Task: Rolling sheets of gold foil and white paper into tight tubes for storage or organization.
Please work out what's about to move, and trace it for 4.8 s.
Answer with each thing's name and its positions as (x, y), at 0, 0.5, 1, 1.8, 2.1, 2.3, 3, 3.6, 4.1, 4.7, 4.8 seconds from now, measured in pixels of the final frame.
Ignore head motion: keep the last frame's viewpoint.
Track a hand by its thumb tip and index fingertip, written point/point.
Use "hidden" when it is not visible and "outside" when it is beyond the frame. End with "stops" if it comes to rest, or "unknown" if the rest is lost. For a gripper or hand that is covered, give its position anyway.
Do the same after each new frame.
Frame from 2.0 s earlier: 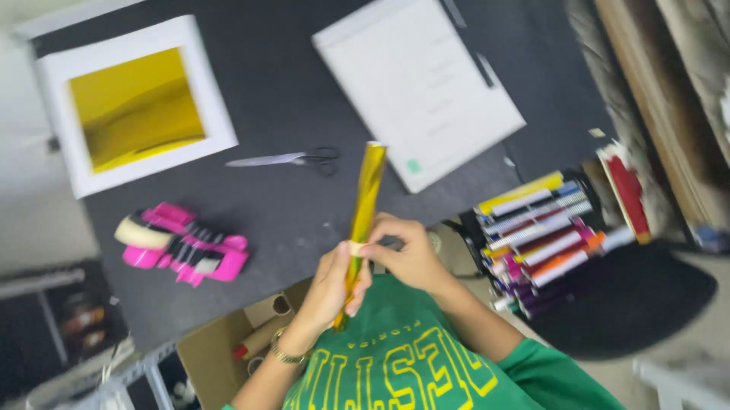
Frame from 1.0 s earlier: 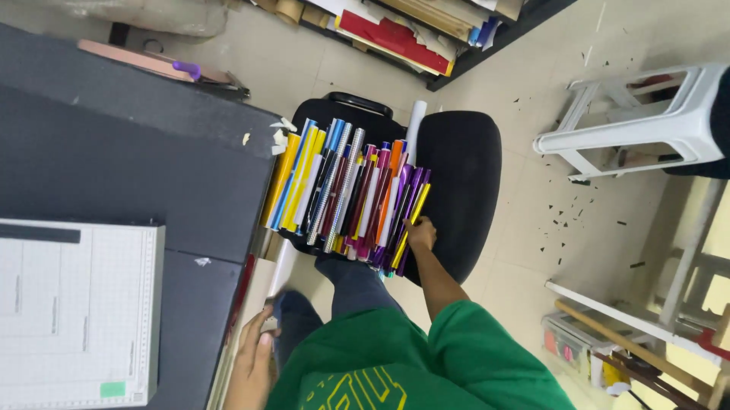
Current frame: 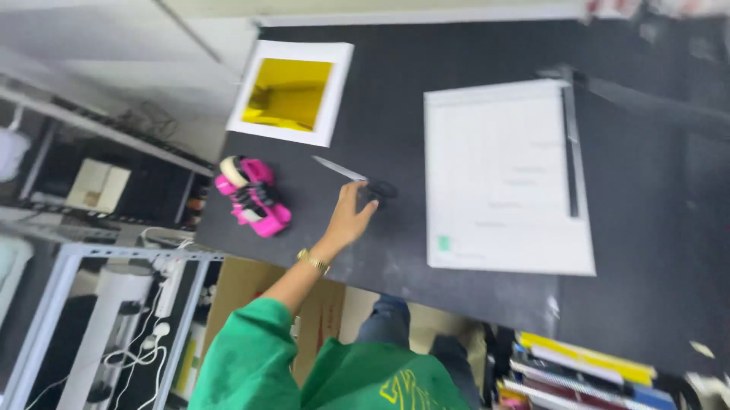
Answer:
gold foil sheet: (287, 93) (282, 85) (282, 49) (365, 215) (350, 234) (355, 239) (364, 246) (367, 249) (370, 254) (370, 259) (367, 262)
left hand: (378, 204)/(367, 185) (318, 117)/(280, 94) (289, 89)/(276, 79) (310, 275)/(303, 262) (338, 264)/(347, 251) (350, 257)/(357, 251) (360, 267)/(358, 263) (362, 268)/(361, 268) (365, 268)/(365, 273) stops

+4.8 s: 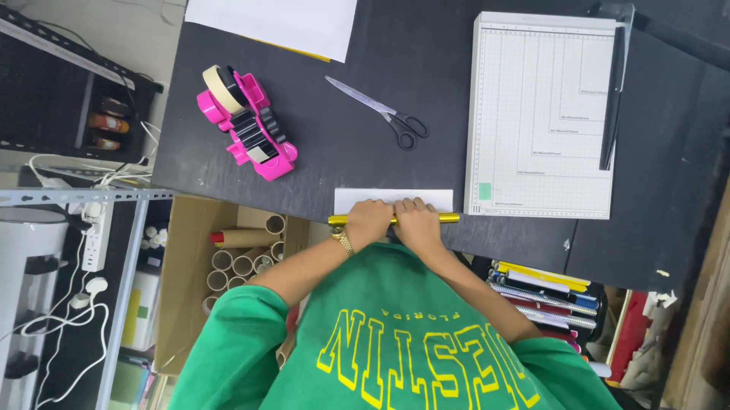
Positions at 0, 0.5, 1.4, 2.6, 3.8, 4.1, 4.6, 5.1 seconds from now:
gold foil sheet: (394, 211) (394, 214) (393, 204) (401, 214) (396, 189) (394, 214) (394, 214) (386, 193)
left hand: (383, 218)/(383, 223) (384, 208)/(383, 214) (382, 210)/(378, 211) (404, 212)/(397, 215) (397, 191)/(403, 213) (397, 212)/(414, 223) (398, 216)/(410, 199) (377, 217)/(385, 178)
right hand: (399, 222)/(401, 215) (400, 218)/(402, 212) (402, 206)/(400, 197) (365, 211)/(383, 220) (408, 126)/(425, 81) (409, 140)/(392, 112) (413, 147)/(407, 118) (433, 140)/(417, 118)

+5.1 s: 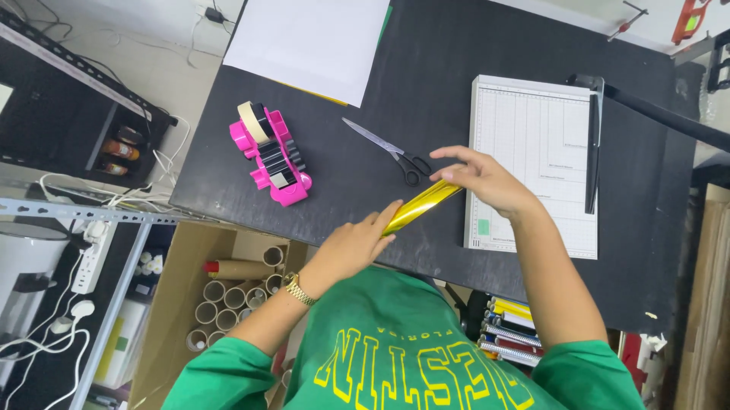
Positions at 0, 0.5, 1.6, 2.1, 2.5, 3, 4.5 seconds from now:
gold foil sheet: (401, 218) (385, 165) (344, 162) (334, 184) (326, 175) (328, 173) (376, 223)
left hand: (393, 238)/(400, 204) (363, 168)/(373, 164) (335, 158)/(323, 158) (302, 156)/(318, 160) (286, 156)/(314, 160) (290, 149)/(327, 164) (312, 199)/(323, 191)
right hand: (446, 172)/(431, 153) (426, 207)/(401, 207) (391, 218)/(389, 204) (373, 223)/(365, 196) (384, 215)/(400, 167) (414, 208)/(378, 197) (405, 258)/(415, 265)

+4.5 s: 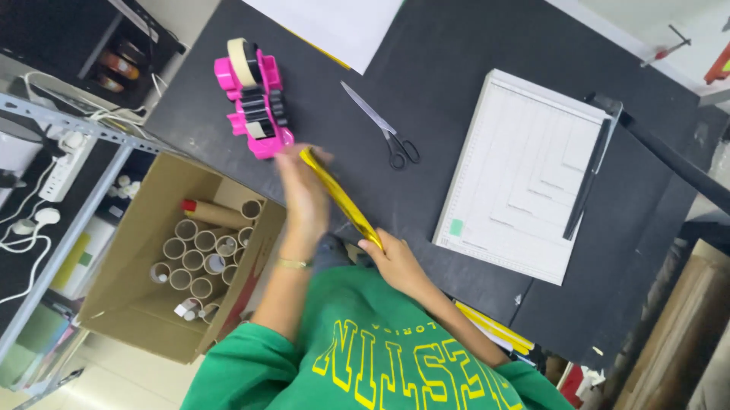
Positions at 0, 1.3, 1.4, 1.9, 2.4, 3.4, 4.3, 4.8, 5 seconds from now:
gold foil sheet: (343, 200) (240, 220) (230, 222) (202, 152) (287, 159) (382, 176) (399, 198) (390, 224) (383, 237)
small piece of masking tape: hidden (252, 128) (252, 128) (249, 159) (301, 184) (393, 198) (410, 217) (493, 151) (458, 135)
small piece of masking tape: hidden hidden hidden hidden hidden (412, 251) (456, 245) hidden hidden
left hand: (275, 160)/(290, 155) (242, 207)/(256, 220) (233, 206)/(243, 218) (213, 148)/(211, 162) (302, 171)/(297, 166) (397, 190)/(390, 190) (413, 208)/(406, 209) (406, 231)/(401, 229) (402, 243)/(396, 246)
right hand: (364, 242)/(373, 251) (269, 138)/(264, 134) (274, 141)/(271, 134) (259, 157)/(259, 155) (315, 186)/(323, 181) (419, 251)/(415, 251) (405, 222)/(404, 221) (454, 172)/(479, 146) (422, 168)/(447, 133)

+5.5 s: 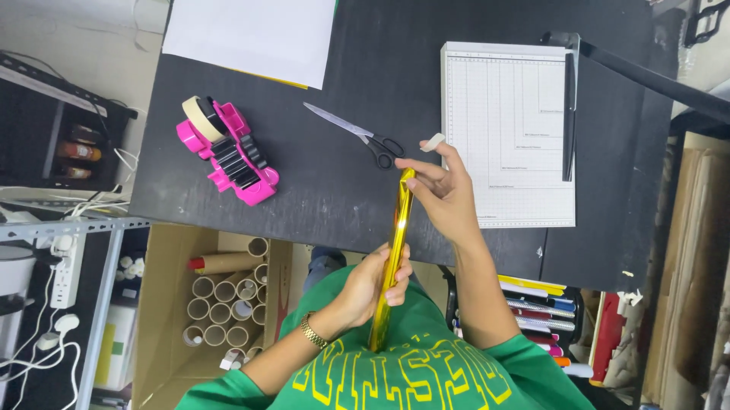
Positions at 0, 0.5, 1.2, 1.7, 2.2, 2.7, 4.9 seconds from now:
gold foil sheet: (392, 257) (394, 253) (399, 227) (400, 224) (433, 242) (466, 270) hidden
small piece of masking tape: (432, 142) (448, 142) (419, 196) (400, 231) (430, 248) (461, 278) hidden
left hand: (389, 249)/(408, 252) (393, 254)/(403, 269) (404, 241)/(410, 238) (404, 244)/(399, 211) (444, 269)/(450, 217) (460, 262)/(459, 293) (314, 138)/(300, 115)
right hand: (406, 182)/(419, 143) (420, 178)/(436, 143) (400, 233)/(408, 246) (399, 231)/(407, 244) (432, 250)/(443, 250) (487, 276)/(458, 257) unknown

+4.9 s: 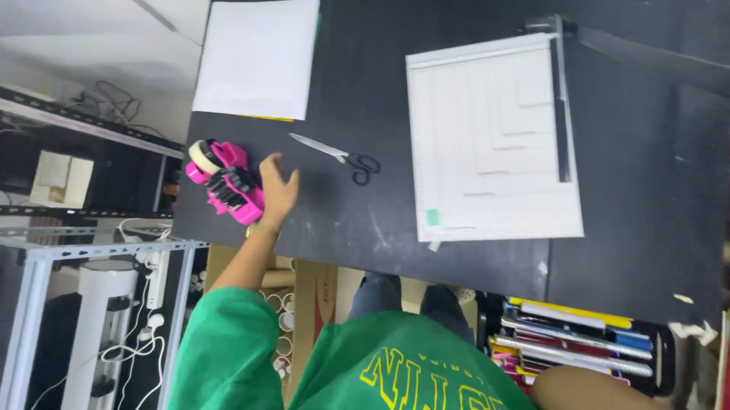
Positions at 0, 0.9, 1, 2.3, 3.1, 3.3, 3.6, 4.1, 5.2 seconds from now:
white paper sheet: (258, 58) (232, 37) (206, 2) (332, 210) (345, 223) (340, 227) (343, 231) (337, 221) (342, 219)
left hand: (295, 170)/(280, 151) (226, 62)/(227, 54) (180, 54)/(183, 47) (313, 261)/(316, 260) (339, 272)/(341, 263) (339, 277)/(343, 268) (342, 279)/(346, 274) (336, 282)/(341, 251) (333, 261)/(331, 259)

